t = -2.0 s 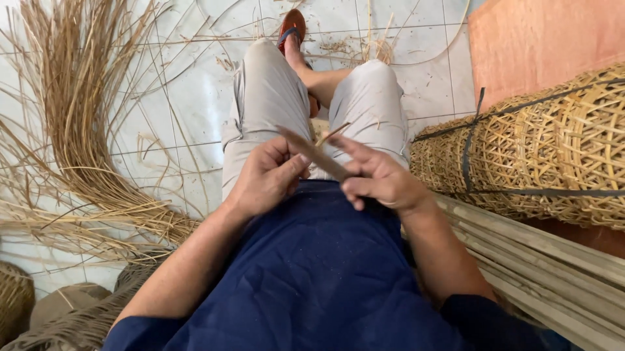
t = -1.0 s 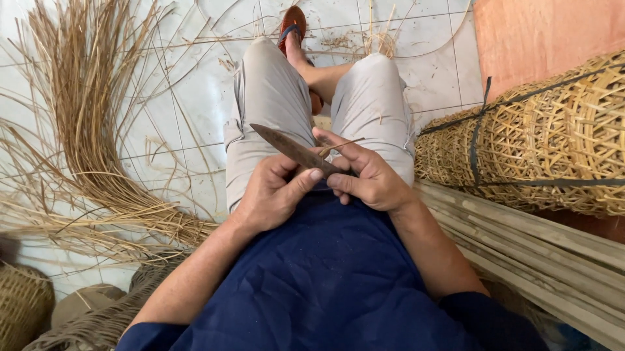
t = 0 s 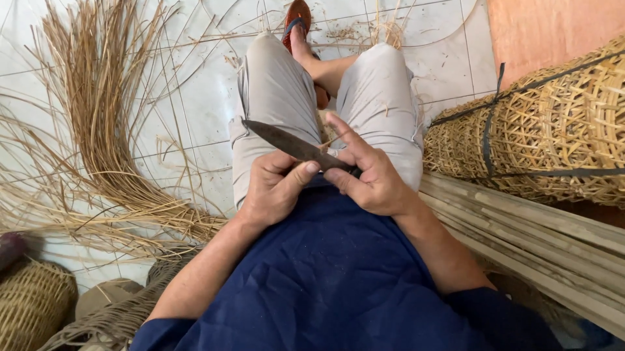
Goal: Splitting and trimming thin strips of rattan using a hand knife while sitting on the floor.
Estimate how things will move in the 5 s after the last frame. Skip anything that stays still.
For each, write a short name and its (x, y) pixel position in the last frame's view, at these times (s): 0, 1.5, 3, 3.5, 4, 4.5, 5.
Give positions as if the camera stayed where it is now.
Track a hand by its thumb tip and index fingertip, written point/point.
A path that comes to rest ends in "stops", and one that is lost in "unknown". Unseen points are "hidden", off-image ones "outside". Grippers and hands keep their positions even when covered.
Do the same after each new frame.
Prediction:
knife with black handle: (307, 152) (367, 138) (307, 149) (340, 116) (357, 113) (341, 118) (426, 107)
thin rattan strip: (324, 146) (328, 131) (333, 140) (321, 139) (321, 137) (323, 151) (280, 126)
left hand: (315, 164)/(319, 160) (310, 157)/(322, 155) (324, 157)/(332, 153) (311, 152)/(318, 142) (310, 152)/(313, 137) (318, 157)/(320, 147) (272, 144)/(279, 140)
right hand: (329, 173)/(331, 115) (368, 163)/(351, 107) (329, 174)/(327, 115) (350, 151)/(354, 95) (337, 160)/(346, 133) (326, 147)/(332, 148) (419, 111)/(390, 125)

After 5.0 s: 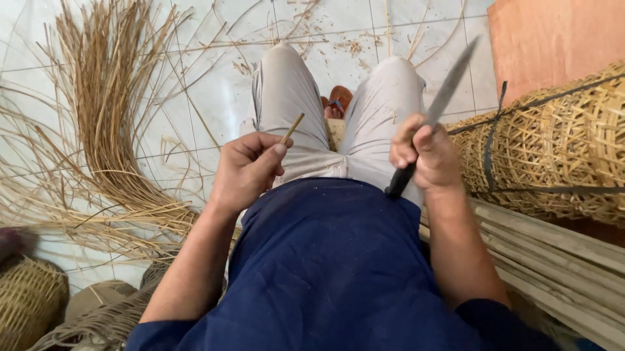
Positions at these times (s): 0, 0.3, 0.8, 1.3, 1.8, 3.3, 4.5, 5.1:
knife with black handle: (432, 119) (325, 151) (326, 154) (317, 165) (362, 137) (321, 168) stops
thin rattan strip: (290, 132) (308, 131) (315, 144) (327, 150) (347, 135) (322, 156) (346, 129) (355, 132)
left hand: (282, 149)/(287, 145) (293, 148)/(298, 155) (302, 159)/(308, 163) (310, 165)/(317, 173) (319, 164)/(320, 172) (317, 164)/(313, 170) (305, 175)/(306, 179) (311, 167)/(311, 168)
right hand: (426, 122)/(396, 135) (337, 169)/(326, 124) (340, 173)/(325, 125) (340, 171)/(329, 144) (362, 153)/(346, 119) (342, 184)/(324, 147) (346, 191)/(324, 148) (346, 186)/(329, 144)

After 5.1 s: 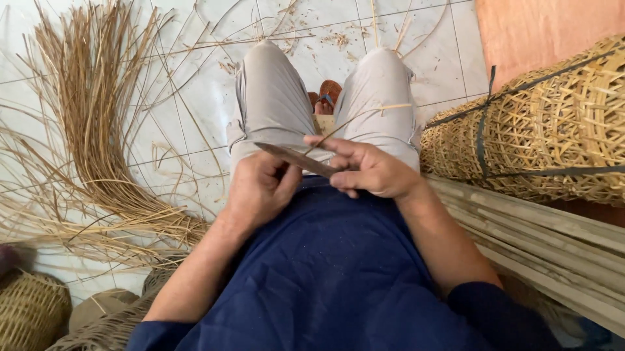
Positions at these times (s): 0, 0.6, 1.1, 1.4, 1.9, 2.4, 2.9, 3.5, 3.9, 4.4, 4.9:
knife with black handle: (312, 165) (351, 146) (344, 150) (310, 163) (316, 159) (312, 159) (321, 152) (327, 155) (310, 156) (395, 158) (439, 129)
thin rattan strip: (342, 125) (338, 136) (347, 129) (367, 101) (352, 130) (343, 125) (319, 134) (291, 187) (343, 99) (320, 88) (312, 97)
left hand: (299, 164)/(299, 165) (308, 163)/(311, 167) (313, 159)/(314, 166) (309, 163)/(314, 167) (305, 168)/(307, 173) (311, 159)/(304, 161) (299, 163)/(294, 162) (301, 148)/(302, 157) (301, 147)/(312, 149) (282, 148)/(284, 160) (275, 153)/(276, 164)
right hand: (335, 181)/(316, 139) (357, 152)/(338, 118) (347, 160)/(331, 126) (332, 176)/(314, 143) (341, 175)/(320, 139) (336, 171)/(317, 134) (341, 165)/(322, 125) (345, 169)/(319, 116) (329, 176)/(307, 131) (374, 147)/(358, 101) (433, 105)/(421, 56)

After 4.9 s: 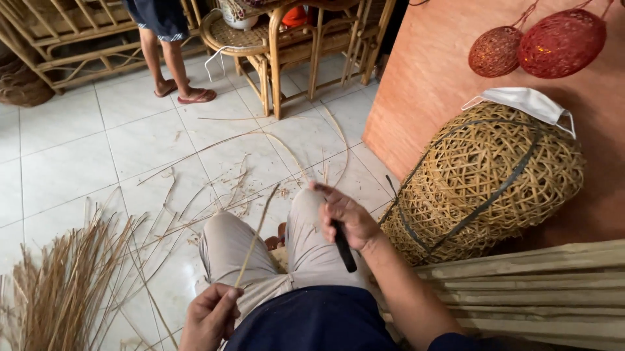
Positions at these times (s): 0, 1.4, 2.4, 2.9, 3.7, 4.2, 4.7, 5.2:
knife with black handle: (337, 226) (271, 263) (314, 197) (262, 276) (331, 191) (308, 234) (277, 265) (262, 275)
thin rattan strip: (256, 237) (286, 208) (283, 214) (290, 216) (271, 209) (287, 228) (270, 202) (286, 212)
left hand: (237, 289)/(241, 299) (247, 281)/(254, 284) (246, 286)/(252, 287) (257, 280)/(262, 286) (233, 292)/(237, 291) (253, 288)/(252, 288) (242, 276)/(249, 274) (251, 278)/(258, 283)
right hand: (324, 214)/(308, 191) (290, 271)/(269, 242) (310, 210)/(297, 187) (277, 287)/(254, 257) (331, 207)/(318, 191) (307, 237)/(291, 216) (291, 275)/(271, 245) (278, 287)/(258, 251)

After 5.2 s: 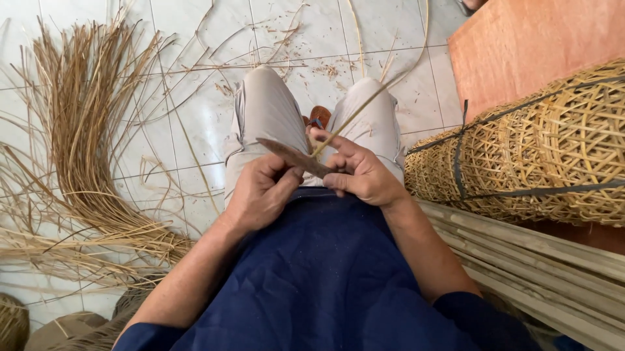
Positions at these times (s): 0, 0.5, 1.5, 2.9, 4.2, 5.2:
knife with black handle: (309, 164) (305, 163) (296, 165) (294, 163) (300, 167) (358, 151)
thin rattan strip: (367, 102) (356, 87) (352, 95) (345, 103) (351, 92) (372, 104)
left hand: (301, 165)/(306, 174) (317, 167)/(314, 176) (311, 170)/(314, 173) (303, 172)/(305, 173) (304, 171)/(314, 168) (288, 172)/(293, 175)
right hand: (321, 183)/(311, 136) (317, 181)/(308, 140) (312, 183)/(310, 134) (307, 181)/(308, 131) (314, 184)/(305, 136) (348, 147)/(336, 114)

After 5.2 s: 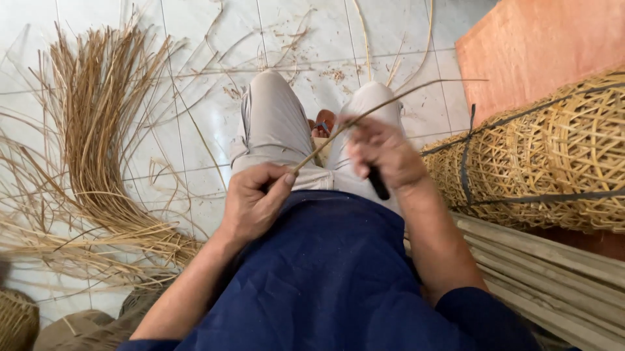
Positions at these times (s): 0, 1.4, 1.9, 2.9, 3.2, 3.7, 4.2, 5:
knife with black handle: (361, 154) (326, 152) (309, 157) (299, 159) (368, 140) (400, 107) (373, 140) (381, 123)
thin rattan strip: (376, 107) (389, 100) (371, 92) (367, 95) (381, 100) (371, 110) (389, 90) (334, 86)
left hand: (291, 175)/(296, 178) (304, 168)/(308, 165) (319, 165)/(321, 168) (307, 167)/(310, 168) (290, 172)/(297, 175) (280, 179)/(288, 188) (287, 177)/(290, 172) (276, 173)/(281, 179)
right hand: (351, 150)/(340, 117) (330, 171)/(317, 140) (321, 176)/(308, 141) (313, 176)/(307, 134) (360, 138)/(351, 107) (394, 121)/(385, 85) (367, 141)/(357, 103) (376, 129)/(362, 95)

